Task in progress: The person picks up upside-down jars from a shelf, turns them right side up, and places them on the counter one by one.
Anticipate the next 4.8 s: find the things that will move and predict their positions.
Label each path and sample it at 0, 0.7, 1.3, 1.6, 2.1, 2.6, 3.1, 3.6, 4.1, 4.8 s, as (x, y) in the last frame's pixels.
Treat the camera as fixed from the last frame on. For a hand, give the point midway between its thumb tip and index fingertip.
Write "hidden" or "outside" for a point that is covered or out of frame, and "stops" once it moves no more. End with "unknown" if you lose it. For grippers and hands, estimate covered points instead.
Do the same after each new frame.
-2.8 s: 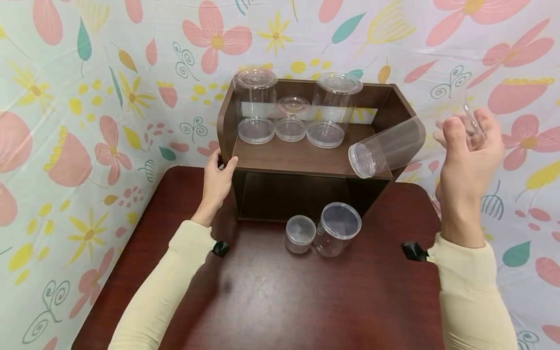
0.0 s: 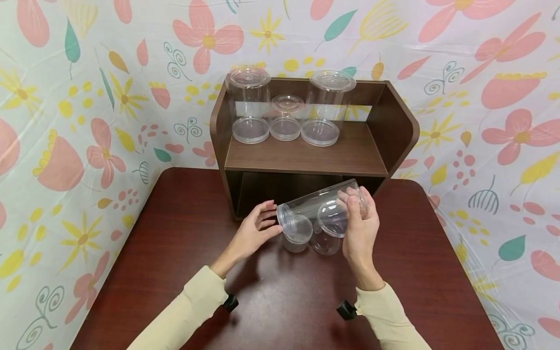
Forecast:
tall narrow clear jar: (319, 205) (308, 210) (296, 203) (282, 197) (266, 197) (254, 196) (251, 207) (259, 221) (265, 225) (271, 223)
left hand: (287, 215) (291, 219) (276, 209) (260, 201) (242, 191) (235, 185) (246, 189) (261, 199) (276, 209) (286, 209)
right hand: (364, 191) (354, 195) (372, 189) (404, 179) (398, 166) stops

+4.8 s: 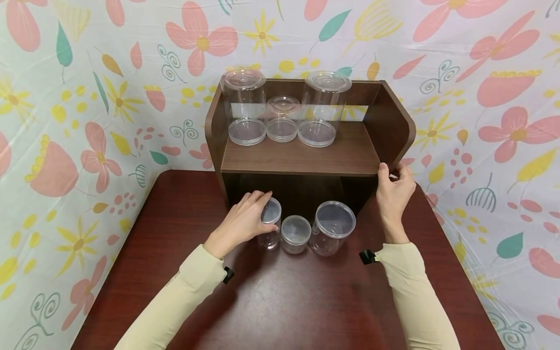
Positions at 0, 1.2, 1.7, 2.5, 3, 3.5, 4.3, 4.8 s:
large clear plastic jar: (246, 107) (246, 107) (246, 107) (246, 107) (246, 108) (246, 107) (246, 111) (242, 118)
left hand: (284, 210) (281, 194) (271, 157) (246, 66) (254, 69) (257, 74) (253, 78) (242, 87)

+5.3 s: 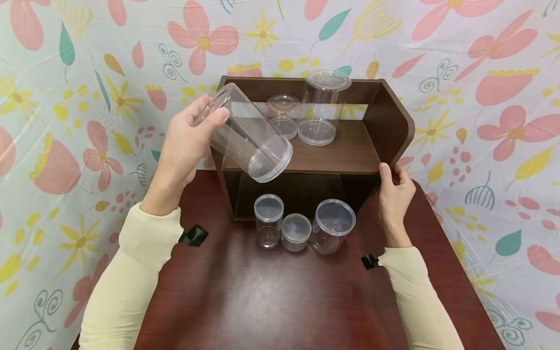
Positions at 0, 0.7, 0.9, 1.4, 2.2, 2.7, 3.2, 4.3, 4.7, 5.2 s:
large clear plastic jar: (246, 134) (261, 168) (266, 178) (280, 193) (294, 203) (296, 205) (297, 206) (322, 201) (347, 197) (393, 186)
left hand: (226, 102) (232, 146) (237, 156) (253, 173) (265, 184) (268, 186) (269, 187) (244, 178) (226, 169) (226, 156)
right hand: (392, 162) (405, 182) (390, 192) (364, 202) (338, 219) (328, 219) (329, 217) (362, 202) (390, 192) (435, 180)

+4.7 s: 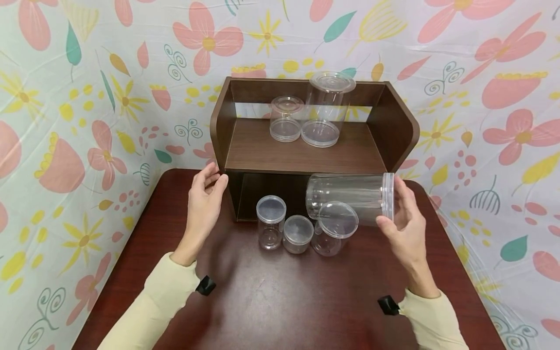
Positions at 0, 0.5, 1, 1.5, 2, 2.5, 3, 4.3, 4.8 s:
large clear plastic jar: (350, 199) (396, 189) (423, 183) (421, 192) (406, 205) (389, 218) (374, 227) (367, 232) (366, 232)
left hand: (229, 170) (229, 157) (236, 153) stops
right hand: (394, 195) (440, 184) (466, 174) (456, 182) (433, 194) (410, 208) (393, 218) (383, 225) (391, 205)

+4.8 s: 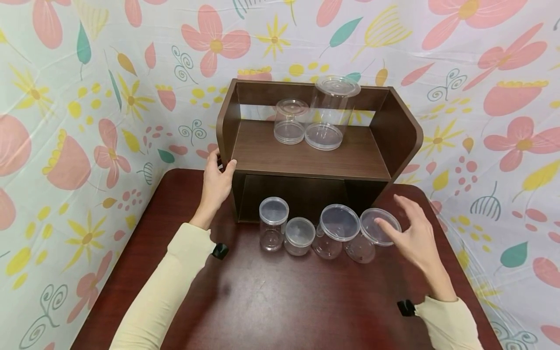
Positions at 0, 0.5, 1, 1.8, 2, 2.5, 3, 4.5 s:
large clear plastic jar: (331, 113) (331, 113) (331, 113) (330, 113) (329, 113) (330, 112) (338, 114) (375, 151)
right hand: (394, 209) (393, 165) (378, 113) (343, 92) (341, 91) (341, 91) (358, 86) (429, 132)

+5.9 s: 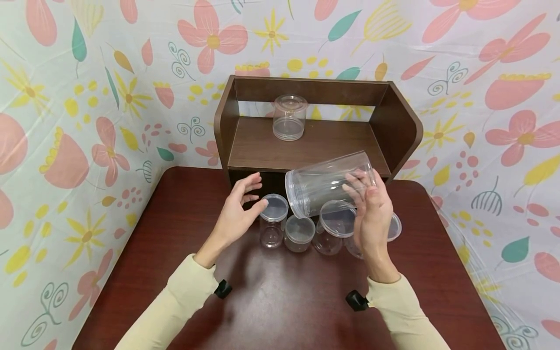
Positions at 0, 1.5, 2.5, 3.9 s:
large clear plastic jar: (332, 185) (300, 198) (272, 188) (223, 181)
left hand: (272, 187) (281, 201) (252, 188) (206, 171)
right hand: (377, 176) (343, 190) (402, 174) (398, 165)

